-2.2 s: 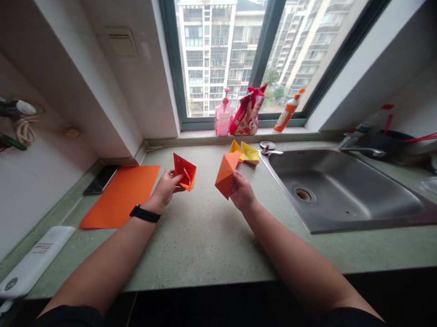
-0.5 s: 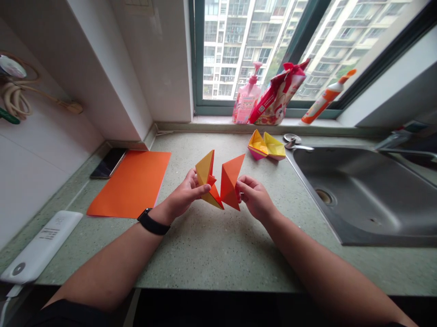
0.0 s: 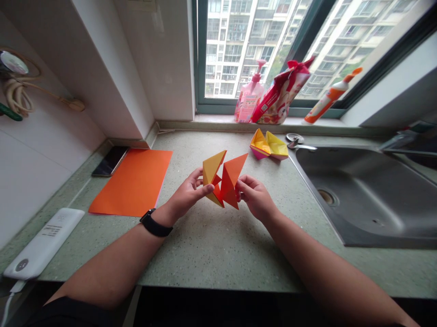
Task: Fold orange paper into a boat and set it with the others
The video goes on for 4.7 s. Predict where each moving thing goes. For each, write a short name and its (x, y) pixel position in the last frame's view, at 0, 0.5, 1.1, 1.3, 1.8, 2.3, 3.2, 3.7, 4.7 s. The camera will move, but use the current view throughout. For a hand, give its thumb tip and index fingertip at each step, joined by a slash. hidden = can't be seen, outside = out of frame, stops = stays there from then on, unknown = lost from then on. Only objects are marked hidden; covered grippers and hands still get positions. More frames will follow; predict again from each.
yellow paper boat with orange lining: (213, 177) (214, 175) (214, 175) (214, 175) (214, 176) (216, 174) (215, 175) (217, 174) (225, 179)
orange paper boat: (232, 180) (233, 179) (234, 179) (234, 179) (235, 179) (238, 179) (234, 179) (231, 181) (222, 193)
left hand: (216, 186)/(215, 170) (216, 186)/(206, 169) (217, 186)/(203, 174) (217, 186)/(204, 174) (217, 186)/(204, 174) (219, 192)/(204, 176) (219, 191)/(205, 174) (216, 186)/(206, 174) (221, 191)/(219, 183)
right hand: (236, 180)/(237, 188) (236, 180)/(237, 187) (235, 181)/(236, 184) (235, 181)/(234, 183) (235, 181)/(234, 182) (236, 183)/(233, 178) (236, 185)/(235, 187) (231, 187)/(228, 190) (223, 195)/(222, 194)

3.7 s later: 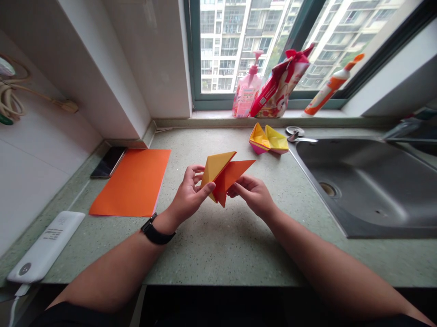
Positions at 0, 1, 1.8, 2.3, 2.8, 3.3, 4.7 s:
yellow paper boat with orange lining: (215, 171) (223, 175) (222, 176) (211, 176) (212, 173) (219, 180) (276, 168)
orange paper boat: (230, 177) (221, 190) (221, 193) (212, 172) (213, 168) (218, 171) (278, 159)
left hand: (215, 183)/(205, 171) (221, 188)/(218, 180) (213, 181)/(209, 185) (207, 176)/(197, 183) (209, 176)/(199, 181) (208, 175)/(203, 182) (211, 179)/(211, 185)
right hand: (230, 183)/(228, 186) (222, 192)/(222, 191) (233, 185)/(235, 189) (228, 196)/(228, 187) (228, 189)/(229, 189) (234, 184)/(233, 187) (287, 174)/(290, 175)

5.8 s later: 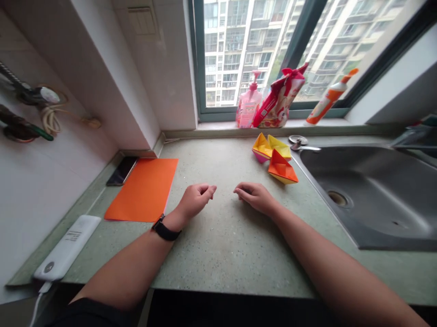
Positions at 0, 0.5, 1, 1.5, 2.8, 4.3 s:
left hand: (217, 187)/(210, 201) (173, 172)/(173, 173) (151, 222)/(156, 220) (150, 222)/(147, 230) (155, 221)/(155, 224) (159, 224)/(159, 219)

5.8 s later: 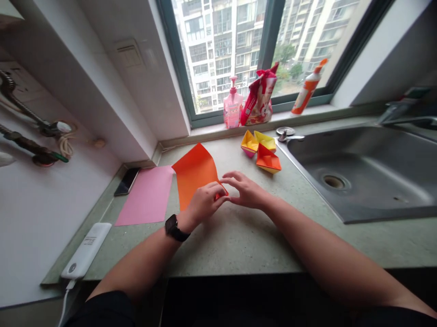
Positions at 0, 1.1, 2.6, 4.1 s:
orange paper sheet: (197, 175) (206, 177) (213, 174) (215, 206)
left hand: (229, 197)/(225, 201) (217, 196)/(209, 191) (190, 174)/(186, 179) (194, 193)/(195, 197)
right hand: (226, 197)/(219, 185) (226, 193)/(225, 196) (236, 175)/(234, 174) (240, 203)/(236, 201)

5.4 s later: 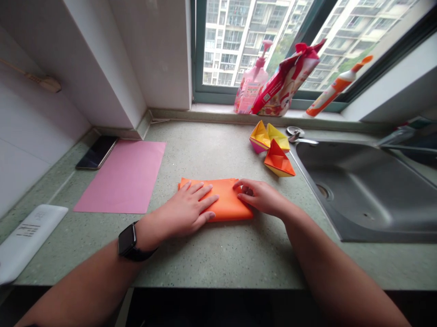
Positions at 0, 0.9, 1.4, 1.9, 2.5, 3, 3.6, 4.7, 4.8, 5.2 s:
right hand: (239, 196)/(234, 194) (237, 195)/(231, 192) (236, 195)/(231, 192) (236, 194)/(231, 191) (239, 203)/(231, 187) (239, 202)/(231, 187) (239, 203)/(231, 187) (237, 209)/(229, 187) stops

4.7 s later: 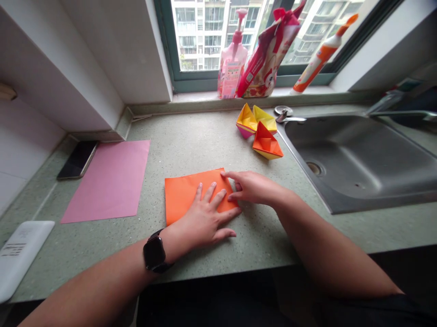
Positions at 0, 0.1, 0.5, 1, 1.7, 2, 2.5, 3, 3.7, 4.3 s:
orange paper sheet: (200, 194) (200, 195) (201, 194) (201, 193) (206, 204) (208, 206) (208, 206) (209, 206) (207, 199) (203, 195)
left hand: (236, 236)/(241, 208) (234, 234)/(239, 209) (196, 235)/(203, 221) (159, 235)/(158, 235) (214, 221)/(214, 193) (215, 223)/(215, 194) (216, 221)/(217, 194) (218, 221)/(213, 192) (215, 211)/(211, 185) (213, 209)/(210, 184)
right hand: (230, 198)/(220, 177) (230, 198)/(221, 176) (228, 199)/(221, 175) (228, 198)/(221, 176) (237, 204)/(225, 183) (238, 204)/(227, 184) (228, 203)/(219, 183) (228, 203)/(220, 183) (223, 190)/(220, 176) (225, 181)/(223, 171)

